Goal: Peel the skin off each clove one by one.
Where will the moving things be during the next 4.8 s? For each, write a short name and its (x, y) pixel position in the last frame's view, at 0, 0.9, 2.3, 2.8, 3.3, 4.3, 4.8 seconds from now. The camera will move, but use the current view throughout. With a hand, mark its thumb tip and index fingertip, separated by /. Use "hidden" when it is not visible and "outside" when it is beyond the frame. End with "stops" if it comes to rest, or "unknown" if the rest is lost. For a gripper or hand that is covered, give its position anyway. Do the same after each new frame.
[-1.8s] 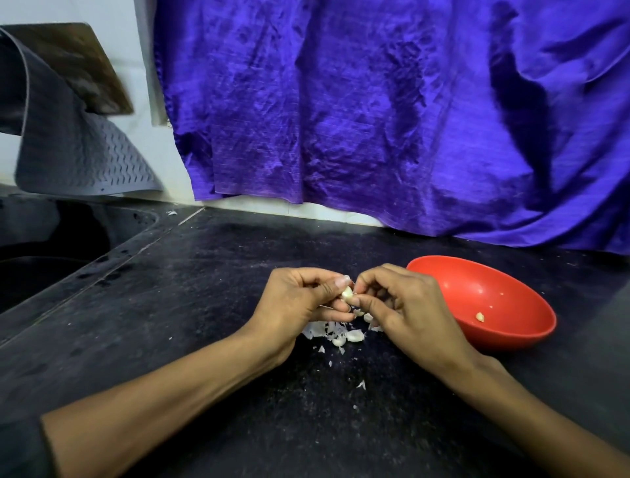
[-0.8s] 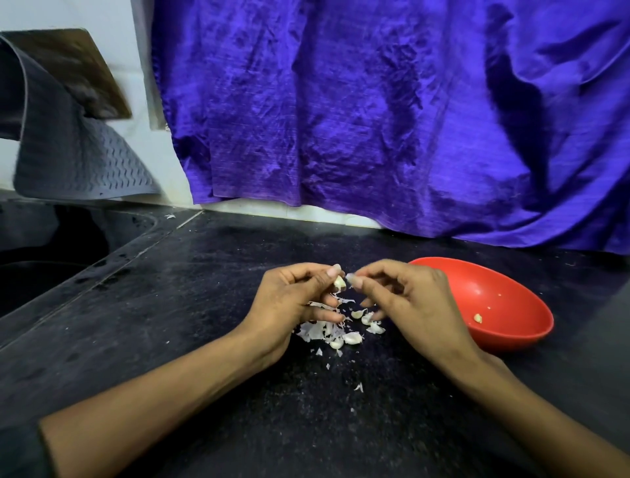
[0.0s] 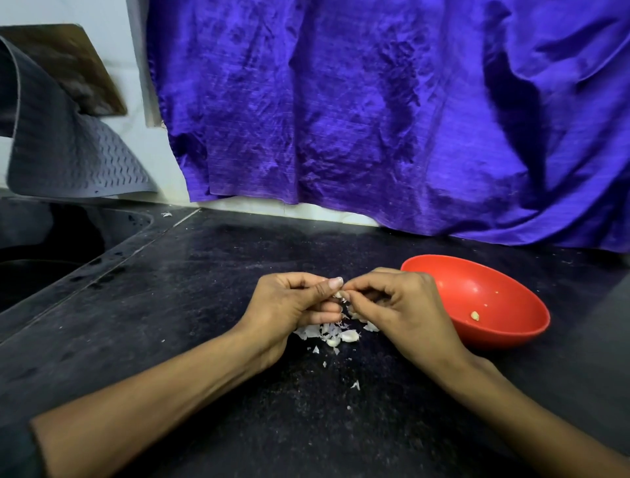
small garlic clove: (341, 294) (341, 291) (344, 278) (339, 285) (344, 279) (340, 273) (346, 280)
left hand: (342, 285)/(341, 292) (343, 279)/(346, 290) (347, 291)/(346, 274) (345, 295)/(343, 285) (345, 286)/(349, 276) (339, 274)/(347, 264) (344, 284)/(347, 276)
right hand: (346, 292)/(336, 292) (349, 289)/(343, 292) (347, 280)/(343, 281) (346, 290)/(338, 290) (352, 279)/(346, 279) (359, 274)/(352, 267) (353, 277)/(346, 279)

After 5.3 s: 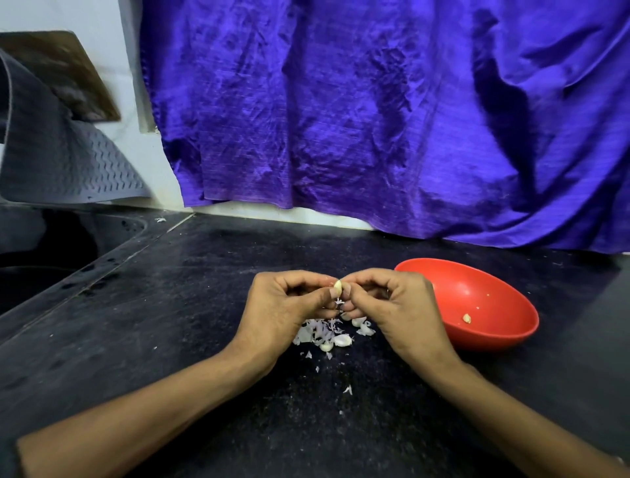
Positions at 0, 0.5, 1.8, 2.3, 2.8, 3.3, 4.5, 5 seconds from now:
small garlic clove: (338, 288) (340, 280) (340, 280) (337, 285) (336, 284) (337, 279) (328, 279) (334, 281)
left hand: (338, 290)/(339, 282) (338, 282)/(342, 279) (336, 285)/(337, 277) (335, 287)/(345, 279) (327, 286)/(333, 284) (332, 284)/(338, 282) (329, 277)/(338, 270) (333, 284)/(337, 278)
right hand: (344, 285)/(337, 285) (351, 276)/(343, 279) (347, 279)/(339, 282) (343, 285)/(338, 287) (343, 284)/(335, 286) (345, 279)/(338, 283) (351, 281)/(345, 274) (343, 282)/(333, 285)

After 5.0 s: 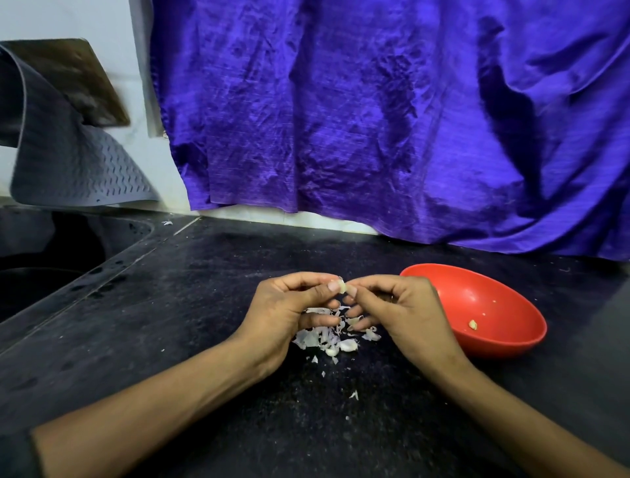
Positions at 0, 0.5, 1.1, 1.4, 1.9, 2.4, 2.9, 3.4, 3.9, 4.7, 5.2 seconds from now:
small garlic clove: (341, 286) (344, 291) (341, 289) (340, 290) (340, 286) (340, 287) (344, 294) (350, 282) (349, 284) (354, 276) (349, 288)
left hand: (340, 289)/(343, 283) (343, 292)/(345, 288) (337, 292)/(337, 286) (339, 292)/(344, 282) (339, 287)/(350, 277) (342, 288)/(350, 286) (341, 295)/(346, 296) (345, 300)/(336, 295) (336, 284)/(345, 285) (336, 291)/(341, 280) (344, 290)/(351, 286)
right hand: (349, 288)/(339, 290) (350, 293)/(342, 294) (351, 290)/(342, 291) (351, 291)/(342, 291) (367, 270)/(360, 271) (341, 297)/(337, 276) (338, 303)/(342, 291) (352, 285)/(345, 280) (350, 287)/(343, 287) (359, 269)/(348, 280) (350, 275)/(342, 296)

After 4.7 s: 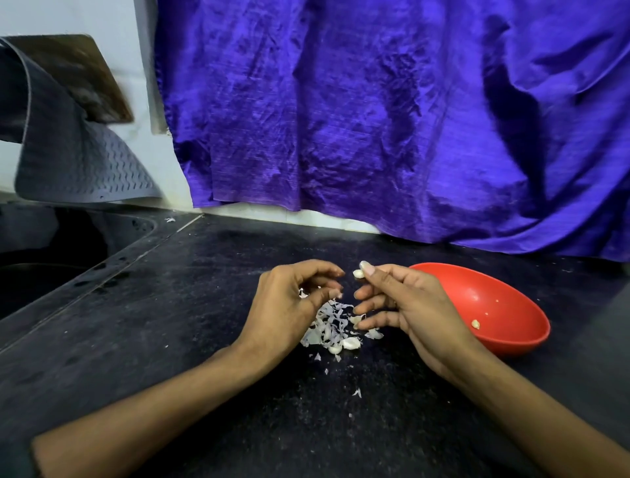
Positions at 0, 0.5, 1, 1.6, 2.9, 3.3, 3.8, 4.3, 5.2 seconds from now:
small garlic clove: (358, 274) (353, 286) (349, 282) (350, 288) (349, 286) (354, 285) (356, 285) (358, 283) (350, 287)
left hand: (339, 289)/(345, 277) (348, 288)/(355, 284) (341, 280)/(352, 284) (343, 289)/(354, 301) (336, 279)/(348, 286) (344, 292)/(332, 294) (315, 282)/(329, 295) (348, 284)/(355, 274) (347, 287)/(347, 290)
right hand: (363, 267)/(352, 278) (354, 273)/(346, 294) (352, 287)/(341, 281) (353, 290)/(344, 289) (356, 284)/(339, 284) (356, 282)/(343, 283) (357, 282)/(343, 278) (355, 286)/(338, 280) (349, 294)/(344, 281)

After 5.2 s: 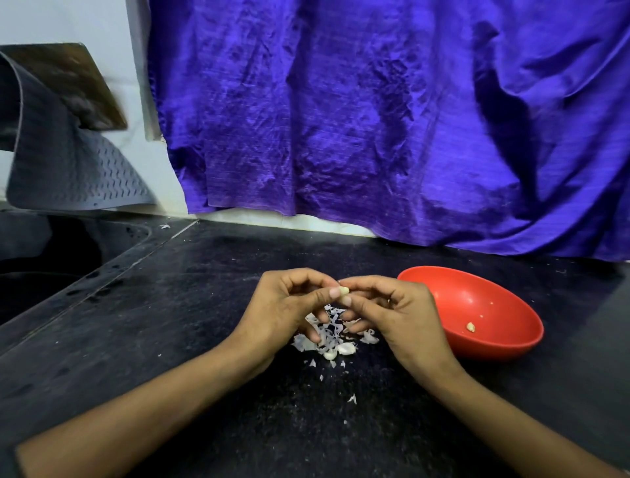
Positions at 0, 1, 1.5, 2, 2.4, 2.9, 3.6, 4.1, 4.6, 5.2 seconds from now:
small garlic clove: (344, 292) (345, 293) (345, 298) (346, 291) (342, 299) (344, 297) (346, 290) (347, 289) (356, 279) (357, 283)
left hand: (341, 292)/(341, 295) (340, 291)/(341, 288) (344, 295)/(339, 299) (342, 291)/(341, 289) (341, 295)/(339, 298) (342, 293)/(342, 300) (329, 287)/(338, 277) (339, 290)/(344, 285) (323, 282)/(331, 284) (333, 283)/(323, 291)
right hand: (343, 299)/(338, 286) (337, 301)/(344, 269) (340, 303)/(344, 269) (342, 295)/(345, 267) (336, 304)/(332, 294) (339, 300)/(335, 290) (345, 299)/(343, 288) (348, 292)/(342, 289) (357, 283)/(347, 274) (354, 284)/(344, 278)

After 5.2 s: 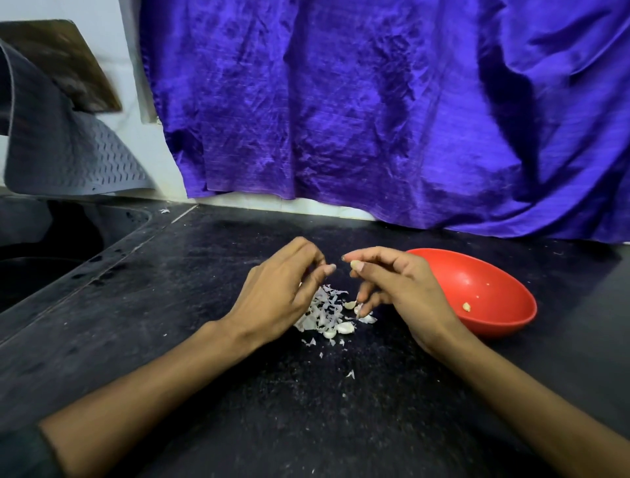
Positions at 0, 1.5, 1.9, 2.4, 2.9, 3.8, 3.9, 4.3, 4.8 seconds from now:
small garlic clove: (355, 265) hidden hidden (468, 308) stops
small garlic clove: (330, 333) (330, 333) (330, 333) (330, 333) (330, 333) (329, 337) (333, 327) (351, 282) (337, 268)
left hand: (332, 265)/(322, 273) (348, 283)/(370, 276) (416, 266)/(433, 249) (381, 280)/(397, 260) (282, 318)/(306, 296) (281, 309)/(304, 299) (282, 309)/(305, 299) (314, 286)/(321, 274) (329, 272)/(339, 271)
right hand: (353, 266)/(343, 260) (432, 292)/(430, 315) (472, 272)/(461, 263) (545, 262)/(532, 252) (393, 322)/(384, 311) (330, 334)/(324, 328) (336, 326)/(333, 322) (352, 286)/(348, 272) (337, 277)/(342, 268)

